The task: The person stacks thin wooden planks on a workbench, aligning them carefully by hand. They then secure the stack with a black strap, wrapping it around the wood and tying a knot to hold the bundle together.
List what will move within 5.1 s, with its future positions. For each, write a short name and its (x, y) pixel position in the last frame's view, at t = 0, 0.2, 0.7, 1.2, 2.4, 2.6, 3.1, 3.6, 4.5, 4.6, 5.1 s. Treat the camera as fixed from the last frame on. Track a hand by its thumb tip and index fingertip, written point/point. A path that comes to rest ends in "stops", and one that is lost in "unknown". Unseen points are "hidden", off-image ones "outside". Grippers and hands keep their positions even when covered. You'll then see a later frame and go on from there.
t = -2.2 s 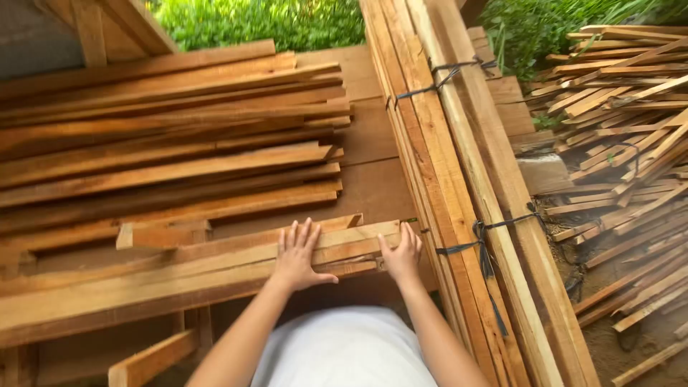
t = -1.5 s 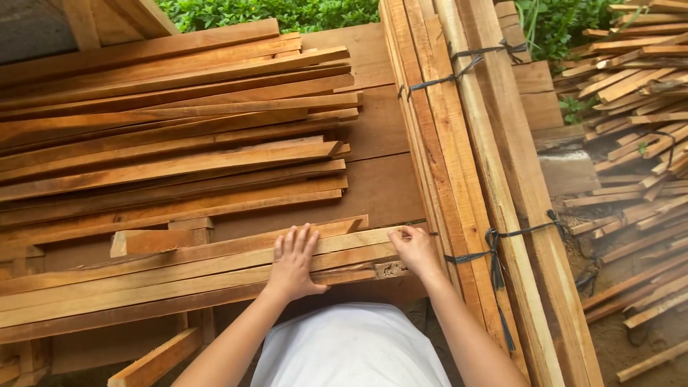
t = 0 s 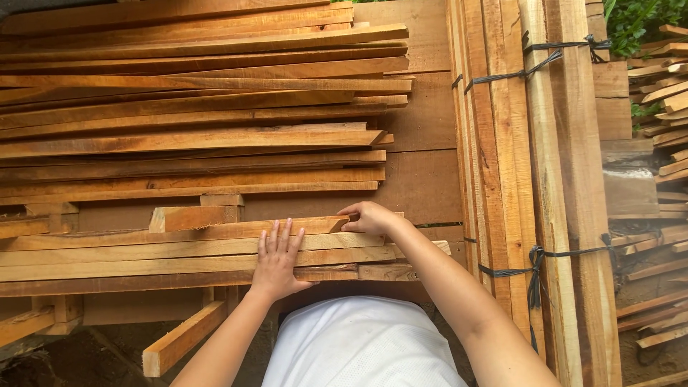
stack of thin wooden planks: (204, 258) (203, 257) (199, 255) (211, 257) (198, 267) (200, 266) (199, 262) (211, 257) (222, 256) (227, 258) (236, 258)
wooden plank with rough pitted end: (382, 273) (382, 273) (382, 273) (382, 273) (382, 273) (382, 273) (365, 278) (407, 275) (449, 268) (455, 270) (400, 265)
left hand: (308, 284)/(302, 230) (309, 285)/(303, 229) (303, 288)/(311, 232) (305, 288)/(311, 233) (311, 285)/(310, 230) (311, 285)/(311, 230) (308, 288)/(307, 226) (303, 286)/(309, 235) (347, 280)/(359, 242) (361, 283)/(363, 239) (359, 277)/(364, 217)
right hand: (344, 232)/(340, 218) (344, 234)/(340, 218) (345, 236)/(340, 222) (362, 233)/(368, 231) (356, 252)/(364, 238) (344, 248)/(354, 221) (318, 288)/(318, 216) (313, 295)/(307, 220) (359, 284)/(347, 217) (363, 288)/(353, 219) (408, 234)/(431, 221)

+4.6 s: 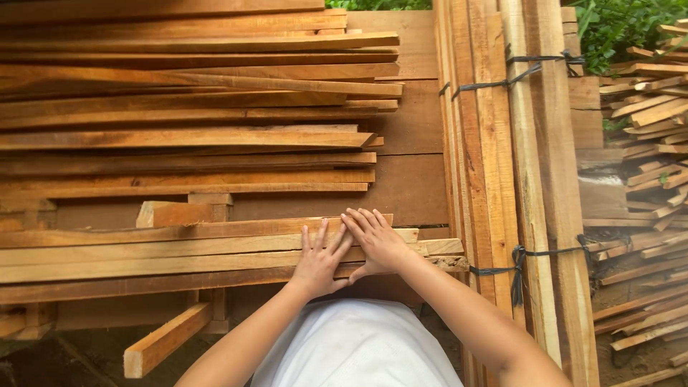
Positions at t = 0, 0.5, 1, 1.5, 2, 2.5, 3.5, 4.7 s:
wooden plank with rough pitted end: (443, 263) (390, 261) (402, 264) stops
left hand: (350, 280)/(353, 237) (349, 274)/(353, 214) (279, 282)/(279, 220) (348, 246)/(334, 213) (356, 244)/(343, 218) (358, 245)/(347, 219) (371, 247)/(356, 217) (353, 232)/(352, 221)
right hand: (353, 284)/(344, 216) (396, 231)/(418, 219) (328, 249)/(351, 227) (371, 228)/(379, 231) (382, 221)/(385, 228) (379, 222)/(381, 232) (375, 210)/(376, 219) (368, 232)/(366, 217)

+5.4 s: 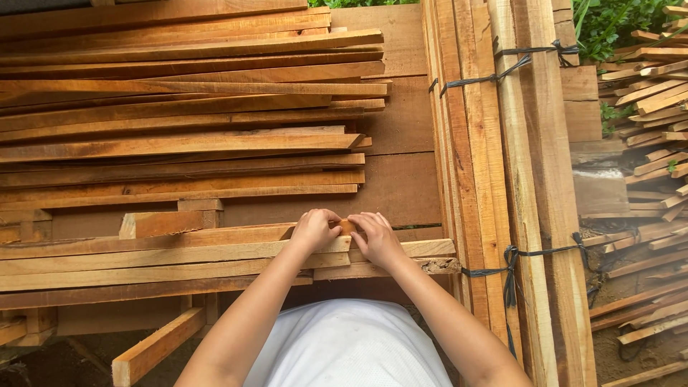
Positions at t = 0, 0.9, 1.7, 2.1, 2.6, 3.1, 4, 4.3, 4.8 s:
left hand: (336, 230)/(337, 224) (341, 232)/(341, 220) (362, 224)/(365, 215) (341, 227)/(339, 217) (337, 227)/(332, 212) (356, 272)/(353, 224) (342, 276)/(337, 232) (332, 278)/(319, 229) (323, 276)/(310, 231)
right hand: (353, 235)/(348, 220) (371, 207)/(367, 204) (370, 200)/(359, 211) (368, 225)/(379, 241) (363, 233)/(376, 230) (370, 232)/(382, 224) (419, 237)/(437, 234) (398, 245)/(405, 234) (381, 256)/(387, 256)

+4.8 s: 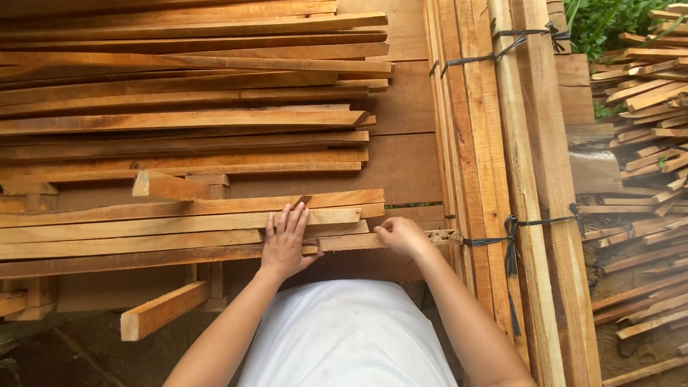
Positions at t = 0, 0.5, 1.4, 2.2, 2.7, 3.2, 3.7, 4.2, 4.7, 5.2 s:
wooden plank with rough pitted end: (374, 241) (374, 241) (374, 241) (374, 241) (394, 240) (386, 243) (350, 242) (338, 242) (349, 242) (356, 245)
left hand: (319, 257)/(307, 210) (313, 255)/(311, 212) (332, 258)/(332, 218) (328, 254)/(329, 216) (332, 255)/(332, 213) (331, 254)/(330, 225) (301, 255)/(298, 239) (303, 252)/(301, 236) (320, 256)/(318, 239) (327, 258)/(325, 241)
right hand: (377, 231)/(382, 234) (347, 226)/(366, 231) (380, 227)/(380, 223) (369, 196)/(376, 200) (417, 248)/(417, 226) (430, 229)/(438, 229) (398, 230)/(403, 227) (384, 227)/(382, 230) (379, 236)/(377, 235) (409, 211)/(395, 217)

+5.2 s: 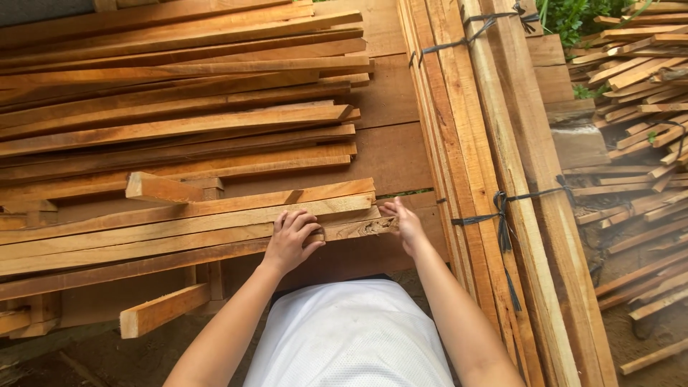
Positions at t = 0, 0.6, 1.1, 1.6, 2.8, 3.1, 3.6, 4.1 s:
stack of thin wooden planks: (193, 233) (195, 230) (191, 231) (201, 230) (163, 226) (149, 224) (129, 219) (124, 219)
wooden plank with rough pitted end: (349, 230) (331, 230) (332, 230) (362, 226) hidden hidden hidden hidden
left hand: (321, 245)/(319, 227) (302, 243)/(299, 226) (302, 243)/(298, 226) (359, 237)/(356, 218) (257, 219)/(244, 185) (240, 217)/(230, 182) (185, 240)/(175, 192) (184, 252)/(173, 207)
right hand: (399, 195)/(387, 203) (375, 205)/(367, 201) (382, 190)/(374, 200) (379, 193)/(370, 198) (276, 219)/(269, 183) (267, 214)/(260, 178) (216, 245)/(208, 186) (194, 247)/(202, 196)

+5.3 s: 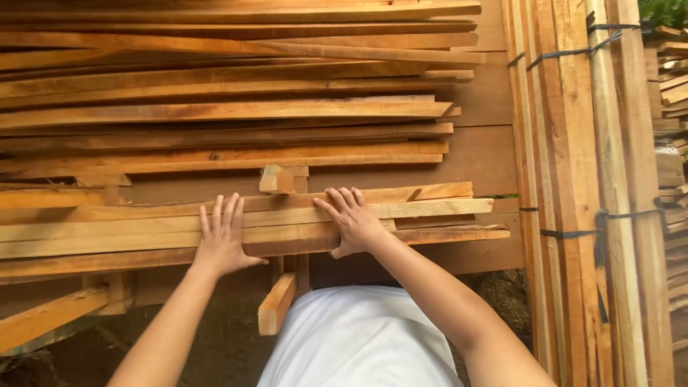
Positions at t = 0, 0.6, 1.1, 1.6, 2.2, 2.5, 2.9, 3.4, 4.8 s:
stack of thin wooden planks: (247, 228) (266, 244) (268, 237) (291, 235) (325, 236) (329, 241) (327, 245) (328, 245) (328, 239)
left hand: (256, 264)/(241, 201) (307, 265)/(307, 244) (273, 270)/(274, 252) (372, 239)/(364, 215) (411, 241)/(413, 196) (426, 246)/(427, 200) (433, 228)/(423, 203) (433, 238)/(428, 202) (430, 243)/(427, 204)
right hand: (338, 259)/(317, 201) (381, 268)/(368, 217) (366, 259)/(363, 241) (432, 225)/(437, 199) (454, 240)/(442, 200) (467, 238)/(463, 195) (487, 230)/(486, 209) (483, 211)/(485, 195) (491, 190)/(483, 196)

